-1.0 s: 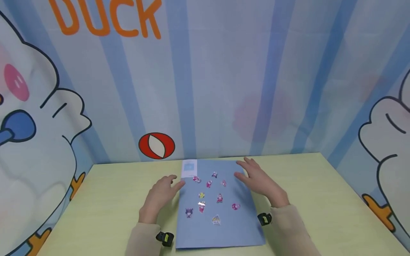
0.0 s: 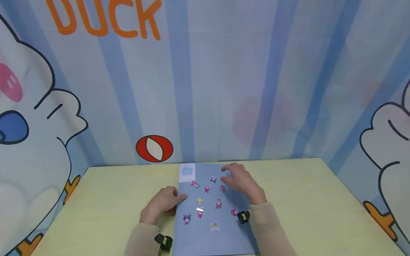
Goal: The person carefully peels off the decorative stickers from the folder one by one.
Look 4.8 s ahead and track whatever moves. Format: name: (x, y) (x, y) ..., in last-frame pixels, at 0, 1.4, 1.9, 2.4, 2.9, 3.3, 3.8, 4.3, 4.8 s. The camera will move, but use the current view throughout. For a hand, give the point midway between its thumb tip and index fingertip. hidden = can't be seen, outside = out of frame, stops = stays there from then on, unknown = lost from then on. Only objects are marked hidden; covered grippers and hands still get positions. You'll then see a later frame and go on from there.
small pale pink cartoon sticker: (222, 188) (221, 185) (231, 179) (250, 176) (260, 180) (260, 181) stops
right hand: (220, 172) (222, 178) (231, 172) (248, 171) (257, 173) (258, 176) (258, 178) (259, 177) (252, 166)

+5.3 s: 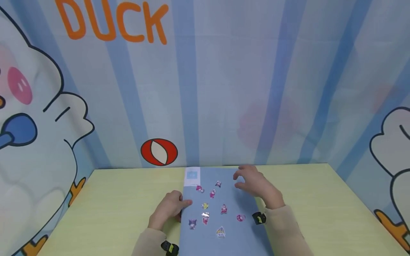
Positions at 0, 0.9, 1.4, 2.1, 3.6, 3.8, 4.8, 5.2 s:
pink and white character sticker: (224, 209) (224, 210) (224, 210) (230, 200) (289, 194) stops
right hand: (233, 179) (221, 200) (221, 197) (231, 189) (287, 188) (287, 188) (278, 173) (254, 172)

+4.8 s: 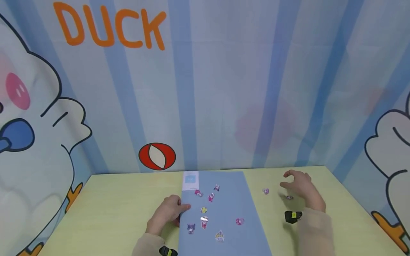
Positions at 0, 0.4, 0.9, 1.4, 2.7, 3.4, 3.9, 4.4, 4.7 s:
small purple character sticker: (217, 188) (217, 188) (217, 188) (217, 188) (221, 186) (252, 180) (279, 183) (287, 186) (287, 187)
right hand: (276, 176) (252, 175) (232, 177) (217, 181) (220, 178) (247, 176) (273, 177) (281, 181) (282, 181)

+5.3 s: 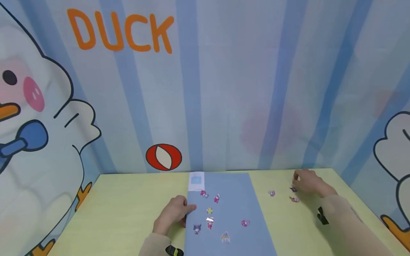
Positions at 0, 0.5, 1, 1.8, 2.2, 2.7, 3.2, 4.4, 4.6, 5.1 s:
narrow bright pink cartoon sticker: (217, 198) (217, 198) (217, 198) (217, 198) (216, 199) (216, 199) (217, 199) (242, 195) (249, 197) (263, 209)
right hand: (286, 177) (258, 171) (232, 179) (217, 185) (214, 190) (212, 191) (214, 191) (240, 188) (246, 191) (259, 200)

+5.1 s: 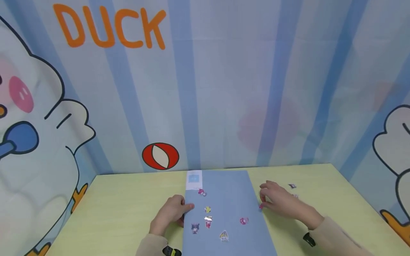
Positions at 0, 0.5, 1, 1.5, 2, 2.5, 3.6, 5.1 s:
narrow bright pink cartoon sticker: (261, 207) (275, 209) (280, 210) (279, 210) hidden hidden (279, 210) (279, 210)
round pink cartoon sticker: (244, 220) (244, 220) (244, 220) (244, 220) (244, 220) (244, 220) (243, 221) (281, 180)
right hand: (258, 197) (270, 200) (274, 202) (272, 201) (259, 202) (246, 210) (241, 214) (278, 177)

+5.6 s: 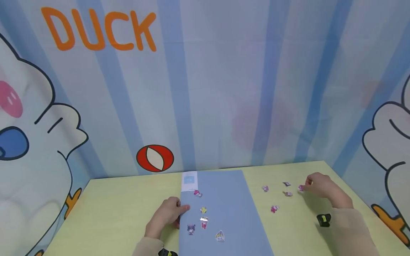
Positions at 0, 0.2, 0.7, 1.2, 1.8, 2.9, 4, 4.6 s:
right hand: (295, 183) (297, 185) (298, 185) (297, 187) (300, 186) (257, 181) (226, 212) (219, 226)

